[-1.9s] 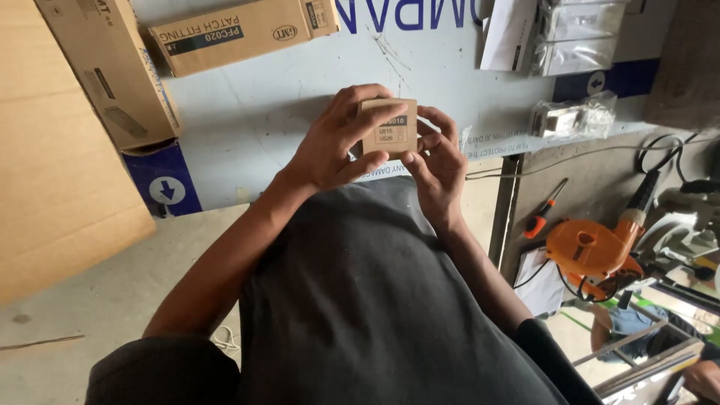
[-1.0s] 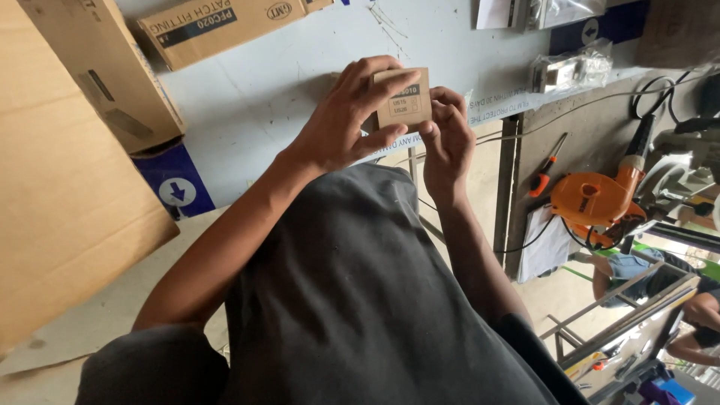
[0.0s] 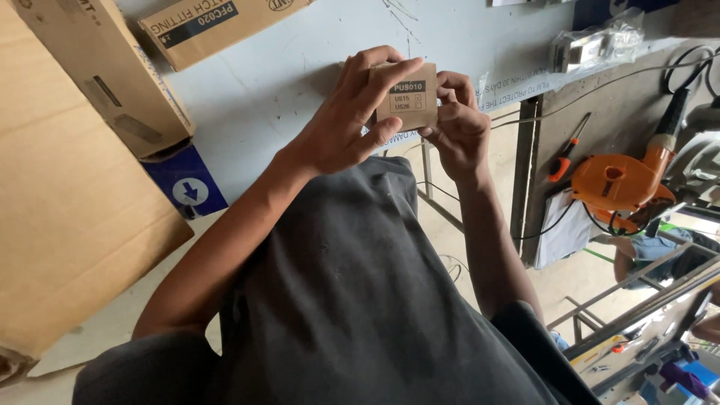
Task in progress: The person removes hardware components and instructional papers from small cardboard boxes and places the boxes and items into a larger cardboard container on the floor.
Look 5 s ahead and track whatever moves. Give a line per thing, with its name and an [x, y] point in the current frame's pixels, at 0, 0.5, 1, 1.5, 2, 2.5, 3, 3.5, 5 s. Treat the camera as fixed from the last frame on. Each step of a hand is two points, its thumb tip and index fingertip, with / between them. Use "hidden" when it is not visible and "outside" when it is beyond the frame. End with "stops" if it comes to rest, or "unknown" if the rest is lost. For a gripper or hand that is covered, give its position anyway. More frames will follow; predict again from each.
brown patch lock box: [406, 96] [409, 95] [412, 101] [412, 96] [410, 95] [406, 90] [408, 81] [405, 82] [412, 61]
left hand: [398, 118]/[416, 62] [408, 123]/[420, 62] [408, 142]/[427, 70] [405, 135]/[425, 62] [401, 132]/[428, 67] [396, 119]/[420, 62] [394, 110]/[421, 47] [405, 107]/[422, 53] [403, 88]/[418, 27]
right hand: [426, 129]/[437, 130] [466, 129]/[444, 113] [433, 133]/[444, 107] [422, 120]/[439, 81] [419, 125]/[438, 80] [426, 117]/[434, 82] [429, 110]/[437, 76] [421, 110]/[438, 84] [433, 92]/[437, 88]

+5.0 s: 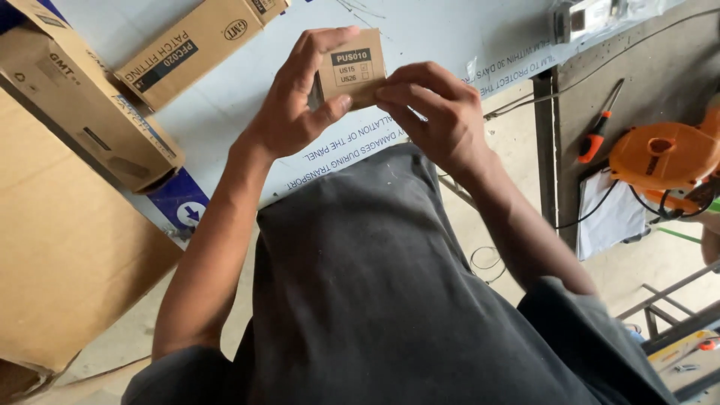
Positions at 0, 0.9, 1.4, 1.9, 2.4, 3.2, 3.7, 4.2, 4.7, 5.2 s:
brown patch lock box: [350, 70] [351, 108] [360, 105] [362, 102] [366, 103] [363, 104] [355, 109] [291, 273] outside outside
left hand: [345, 99]/[351, 34] [341, 115]/[339, 62] [377, 147]/[328, 56] [372, 148]/[367, 96] [376, 141]/[334, 76] [379, 140]/[360, 89] [370, 171]/[281, 81] [326, 297]/[258, 239] outside outside
right hand: [379, 97]/[382, 93] [362, 128]/[369, 55] [369, 125]/[375, 68] [362, 129]/[367, 66] [382, 144]/[399, 39] [363, 142]/[361, 90] [372, 141]/[382, 68] [303, 289]/[250, 204] outside outside

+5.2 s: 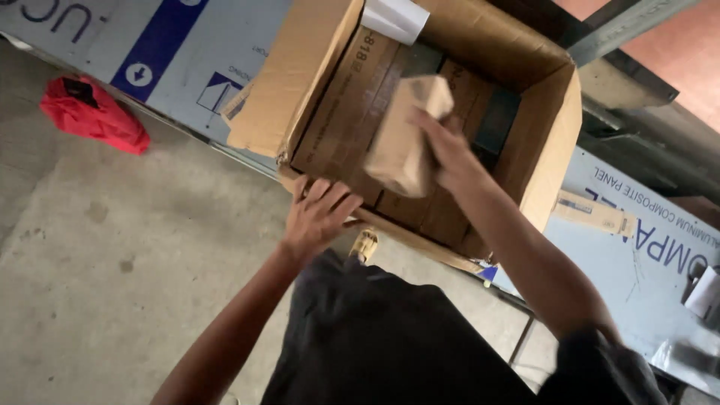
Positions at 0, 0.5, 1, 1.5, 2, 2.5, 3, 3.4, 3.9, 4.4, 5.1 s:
brown patch lock box: [408, 135] [333, 106] [322, 117] [322, 117] hidden hidden hidden hidden hidden hidden hidden
slim brown patch fitting box: [594, 214] [594, 214] [594, 214] [594, 214] [594, 214] [594, 214] [661, 270] [604, 225] [594, 193] [582, 193] [582, 193]
brown patch lock box: [543, 189] [543, 189] [543, 189] [543, 189] [543, 189] [543, 189] [543, 189] [543, 189] [605, 202] outside outside
left hand: [376, 213]/[355, 208] [344, 188]/[351, 181] [333, 187]/[349, 179] [343, 197]/[357, 189] unknown
right hand: [393, 106]/[412, 102] [326, 139]/[357, 89] [336, 75]/[361, 49] [332, 97]/[342, 76] [548, 319]/[545, 274] outside/[562, 404] [682, 336]/[685, 321] [641, 241]/[621, 233] [626, 215]/[611, 218] outside outside

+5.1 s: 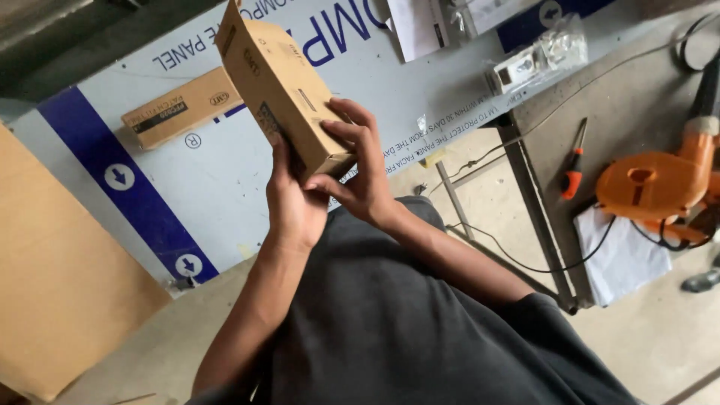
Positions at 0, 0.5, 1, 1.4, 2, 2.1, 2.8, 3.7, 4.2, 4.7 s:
brown patch lock box: [287, 99] [336, 151] [321, 169] [330, 163] [237, 167] stops
metal patch lock in plastic bag: [529, 65] [529, 65] [529, 65] [529, 65] [518, 76] [513, 77] [534, 57] [538, 67] [393, 103] [354, 153]
left hand: [273, 128]/[298, 113] [318, 176]/[287, 141] [301, 172]/[306, 168] [349, 188]/[329, 135] [267, 149]/[277, 112] [275, 145]/[291, 114] [482, 110]/[438, 54] [464, 81]/[453, 71] [410, 97]/[397, 75] [367, 163]/[363, 132]
right hand: [306, 191]/[325, 120] [354, 207]/[376, 128] [360, 197]/[352, 151] [378, 165]/[377, 124] [539, 88]/[557, 53] [538, 95]/[549, 60] [539, 88]/[533, 74] [503, 97]/[523, 89] [387, 147]/[420, 90] [370, 158]/[373, 146]

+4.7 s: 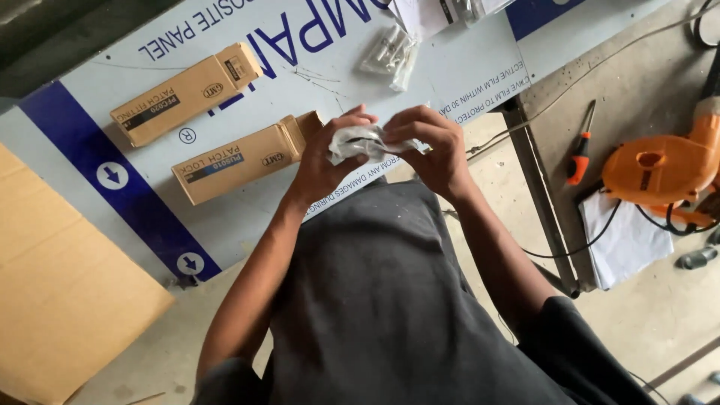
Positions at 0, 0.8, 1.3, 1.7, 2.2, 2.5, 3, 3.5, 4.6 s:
brown patch lock box: [242, 160] [242, 160] [242, 160] [242, 160] [241, 160] [243, 171] [298, 168] [280, 178] [261, 185]
metal patch lock in plastic bag: [362, 144] [369, 134] [355, 144] [365, 146] [373, 151] [405, 125] [361, 156] [270, 185] [235, 200]
left hand: [376, 155]/[371, 122] [347, 114]/[355, 128] [358, 152]/[354, 120] [377, 164]/[365, 130] [317, 168]/[280, 138] [302, 175]/[270, 128] [302, 187]/[269, 159] [304, 198]/[244, 154] [264, 191]/[250, 180]
right hand: [379, 149]/[383, 137] [391, 112]/[406, 93] [378, 112]/[380, 112] [368, 168]/[368, 122] [403, 153]/[399, 137] [462, 139]/[464, 90] [423, 160]/[428, 114] [348, 166]/[300, 145] [258, 164]/[270, 175]

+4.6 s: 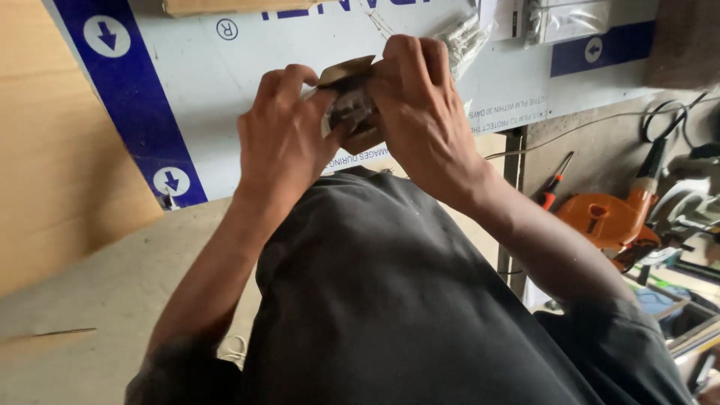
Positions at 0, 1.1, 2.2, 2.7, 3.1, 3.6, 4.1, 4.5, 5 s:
brown patch lock box: [349, 110] [356, 64] [342, 62] [342, 62] [342, 62] [342, 62] [346, 91] [346, 88] [345, 80]
metal patch lock in plastic bag: [351, 110] hidden [339, 63] [339, 63] [339, 63] [339, 63] hidden hidden hidden
lock cylinder in small plastic bag: [464, 39] [464, 39] [464, 39] [445, 35] [521, 91] [490, 158] [342, 92] [331, 86] [334, 74]
strike plate in small plastic bag: [476, 52] [476, 52] [490, 76] [484, 81] stops
left hand: [339, 120]/[330, 101] [359, 92]/[373, 61] [417, 93]/[429, 88] [454, 50]/[452, 29] [536, 76]/[545, 83] [487, 181]/[502, 127] [351, 124]/[320, 65] [348, 123]/[318, 58] [344, 113]/[317, 43]
right hand: [374, 82]/[387, 98] [332, 102]/[332, 64] [484, 82]/[486, 71] [486, 97]/[505, 93] [540, 122]/[523, 108] [519, 174]/[518, 129] [362, 83]/[360, 63] [339, 108]/[332, 99] [345, 101]/[331, 87]

